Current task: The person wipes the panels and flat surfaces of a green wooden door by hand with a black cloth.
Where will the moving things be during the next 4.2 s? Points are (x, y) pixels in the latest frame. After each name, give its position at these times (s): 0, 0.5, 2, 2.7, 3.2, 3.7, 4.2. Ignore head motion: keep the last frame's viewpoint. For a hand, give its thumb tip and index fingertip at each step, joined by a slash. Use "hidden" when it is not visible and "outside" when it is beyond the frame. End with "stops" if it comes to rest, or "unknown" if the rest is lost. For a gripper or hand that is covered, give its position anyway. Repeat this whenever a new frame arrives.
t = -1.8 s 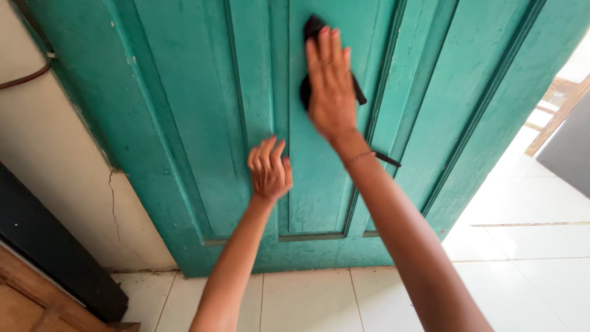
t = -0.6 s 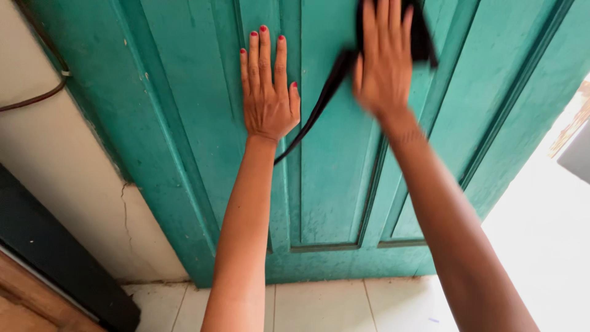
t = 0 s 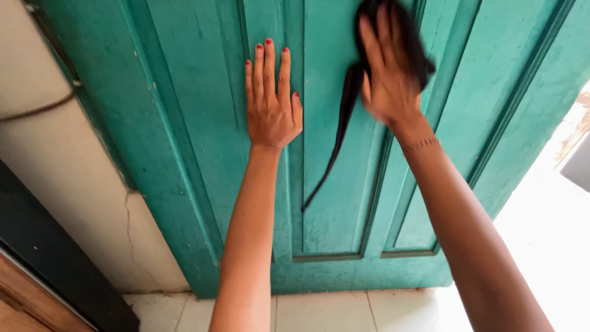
black cloth: (392, 48) (352, 105) (338, 217) (349, 224) (327, 208) (343, 182) (370, 186)
left hand: (294, 90)/(284, 48) (294, 93)/(288, 53) (298, 191)/(284, 170) stops
right hand: (364, 77)/(360, 24) (320, 137)/(320, 96) (332, 222)/(319, 200) (343, 228)/(332, 206) (319, 212)/(318, 188) (327, 195)/(332, 168) (351, 194)/(360, 164)

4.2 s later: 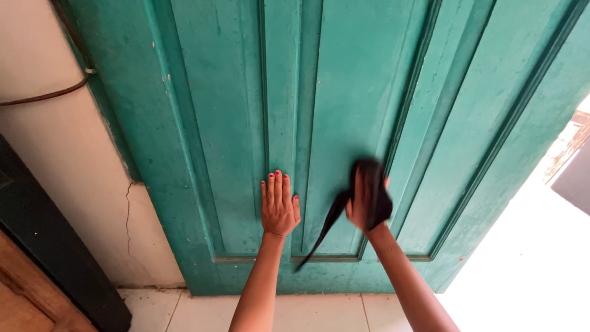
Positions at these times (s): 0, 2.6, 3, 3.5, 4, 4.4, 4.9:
black cloth: (369, 192) (389, 216) (381, 179) (406, 178) (334, 243) (316, 206) (333, 214)
right hand: (350, 198)/(360, 170) (371, 214)/(376, 192) (371, 195)/(380, 164) (380, 184)/(392, 155) (338, 228)/(328, 209) (333, 205)/(333, 179) (336, 224)/(339, 198)

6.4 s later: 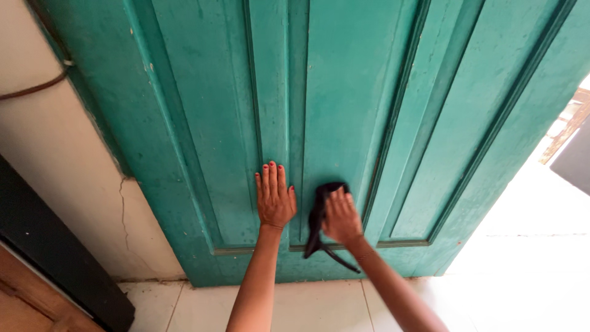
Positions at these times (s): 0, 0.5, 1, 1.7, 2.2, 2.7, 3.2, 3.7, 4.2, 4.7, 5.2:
black cloth: (324, 210) (332, 237) (308, 241) (312, 204) (324, 146) (346, 159) (325, 197) (306, 102) (350, 101) (355, 153) (304, 149)
left hand: (291, 186)/(279, 166) (289, 186)/(279, 166) (290, 187)/(278, 167) (289, 184)/(277, 166) (289, 183)/(277, 162) (287, 181)/(276, 160) (289, 158)/(270, 133) (287, 145)/(265, 119) (288, 143)/(266, 117) (290, 145)/(267, 119) (291, 146)/(270, 121)
right hand: (322, 221)/(327, 199) (335, 237)/(330, 219) (319, 243)/(313, 224) (311, 213)/(312, 189) (313, 166)/(334, 139) (337, 167)/(353, 141) (325, 201)/(328, 179) (301, 117)/(315, 81) (333, 103)/(358, 65) (347, 160)/(355, 128) (312, 156)/(316, 124)

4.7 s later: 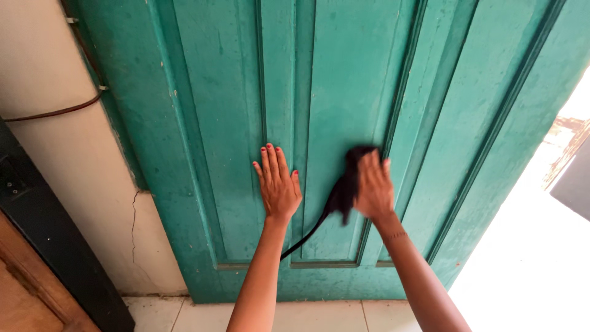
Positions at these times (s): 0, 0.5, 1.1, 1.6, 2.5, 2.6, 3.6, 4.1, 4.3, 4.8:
black cloth: (354, 179) (309, 174) (319, 156) (345, 195) (287, 151) (284, 143) (275, 224) (288, 183) (290, 222) (287, 155)
left hand: (296, 170)/(276, 147) (297, 172)/(279, 149) (293, 172)/(276, 150) (297, 188)/(284, 165) (265, 189)/(254, 168) (267, 189)/(255, 167) (262, 190)/(257, 168) stops
right hand: (347, 185)/(354, 157) (315, 181)/(319, 152) (317, 169)/(328, 141) (339, 197)/(346, 175) (286, 166)/(288, 136) (285, 157)/(288, 127) (280, 225)/(281, 206) (290, 192)/(293, 169) (293, 226)/(295, 206) (287, 170)/(293, 145)

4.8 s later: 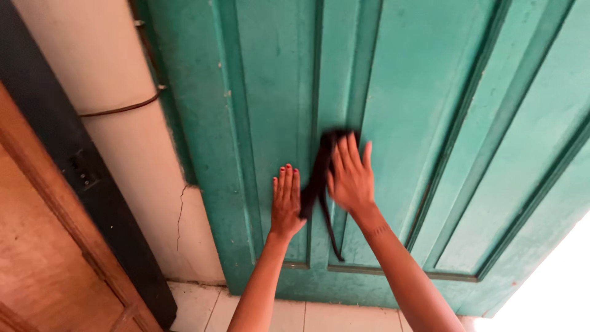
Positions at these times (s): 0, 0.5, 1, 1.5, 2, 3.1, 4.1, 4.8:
black cloth: (328, 162) (320, 242) (321, 145) (322, 244) (317, 228) (361, 196) (345, 201) (349, 202)
left hand: (298, 195)/(295, 170) (302, 194)/(296, 170) (299, 193)/(294, 169) (302, 194)/(297, 171) (301, 193)/(296, 170) (302, 193)/(296, 170) (332, 185)/(299, 162) (331, 186)/(298, 163)
right hand: (328, 177)/(335, 152) (325, 244)/(320, 224) (320, 158)/(329, 127) (326, 245)/(323, 225) (320, 233)/(323, 210) (359, 203)/(367, 180) (352, 207)/(364, 186) (354, 208)/(366, 185)

